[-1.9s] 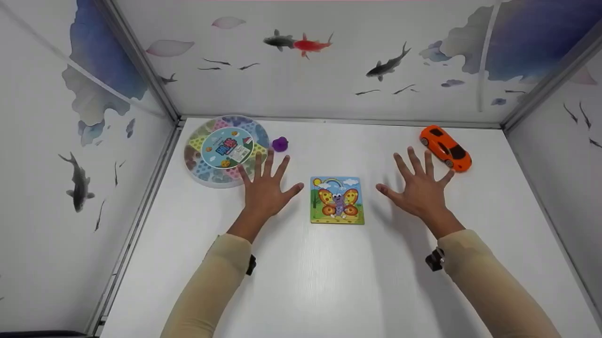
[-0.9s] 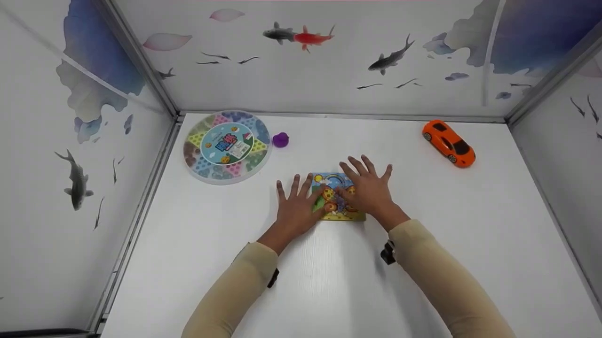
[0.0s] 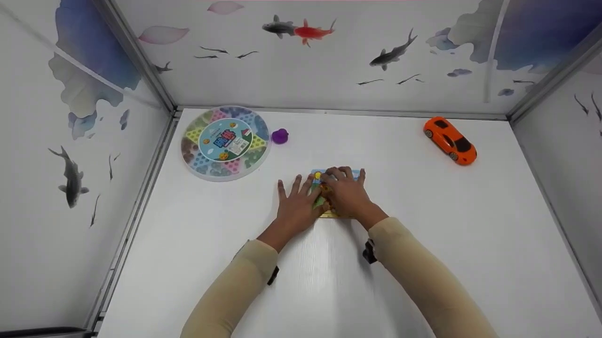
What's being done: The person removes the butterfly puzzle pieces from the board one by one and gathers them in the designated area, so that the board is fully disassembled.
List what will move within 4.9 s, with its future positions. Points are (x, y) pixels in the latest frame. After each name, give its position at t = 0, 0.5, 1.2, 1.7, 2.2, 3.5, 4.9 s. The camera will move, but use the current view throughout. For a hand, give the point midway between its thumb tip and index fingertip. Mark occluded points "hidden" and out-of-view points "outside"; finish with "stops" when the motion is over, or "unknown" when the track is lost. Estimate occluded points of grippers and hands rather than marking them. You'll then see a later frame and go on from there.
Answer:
puzzle piece with yellow sun: (319, 177) (319, 176) (320, 179) (319, 178) (319, 178) (372, 181) (378, 180)
right hand: (326, 185) (323, 186) (322, 180) (323, 181) (320, 182) (372, 182) (379, 186)

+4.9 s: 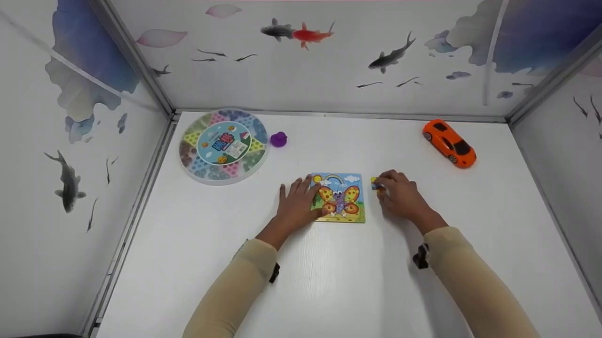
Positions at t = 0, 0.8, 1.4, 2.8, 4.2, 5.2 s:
blue puzzle piece with rainbow: (337, 181) (337, 181) (337, 181) (335, 181) (335, 181) (369, 182)
right hand: (379, 189) (351, 188) (338, 186) (336, 183) (337, 183) (372, 185)

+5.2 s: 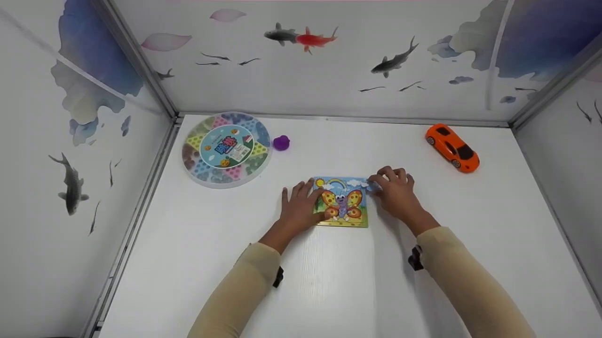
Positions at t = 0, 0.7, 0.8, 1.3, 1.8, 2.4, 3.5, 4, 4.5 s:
blue puzzle piece with rainbow: (372, 186) (398, 189) stops
right hand: (375, 189) (397, 191) (398, 191) (399, 191) (399, 191) (399, 192) (360, 190) (352, 189) (350, 189)

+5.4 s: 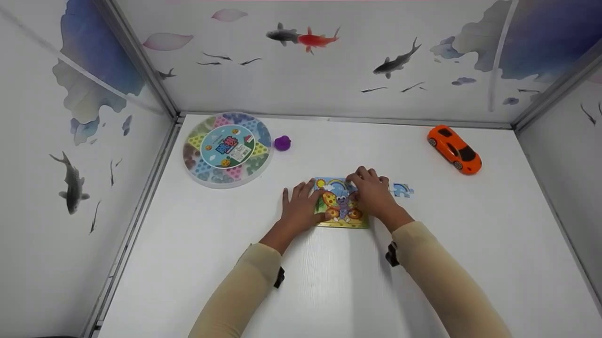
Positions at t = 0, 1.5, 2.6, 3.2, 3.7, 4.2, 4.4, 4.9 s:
puzzle piece with cloud and wing tip: (354, 186) (354, 187) (389, 186) (414, 189) stops
right hand: (351, 189) (352, 195) (388, 188) (412, 193) (420, 199) stops

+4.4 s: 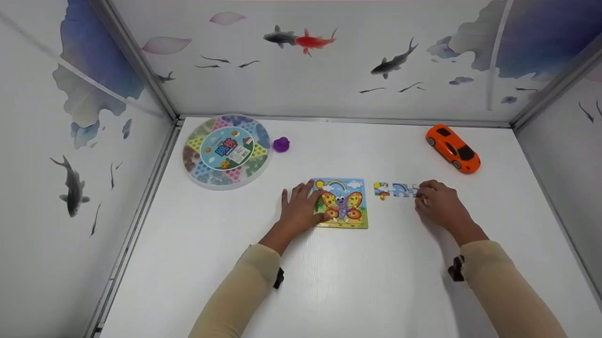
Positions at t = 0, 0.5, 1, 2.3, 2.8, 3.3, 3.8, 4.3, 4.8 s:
right hand: (418, 198) (416, 199) (388, 193) (324, 202) (322, 202) (321, 202) (321, 201) (321, 203) (326, 201)

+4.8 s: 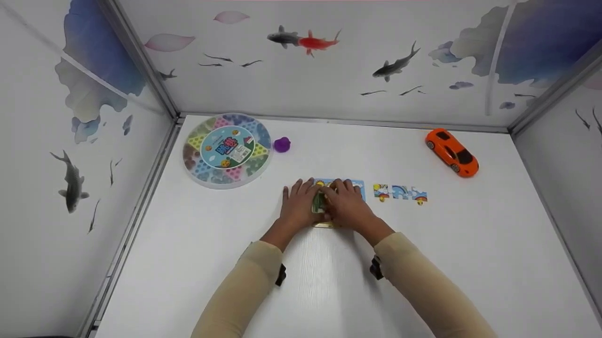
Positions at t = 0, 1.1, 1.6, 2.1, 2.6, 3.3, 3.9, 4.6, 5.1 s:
green puzzle piece with yellow wing: (322, 200) (368, 203) (379, 206) (383, 208) stops
right hand: (326, 201) (367, 204) (379, 208) (382, 212) (384, 213) (380, 213) (353, 208) (339, 203) (338, 202)

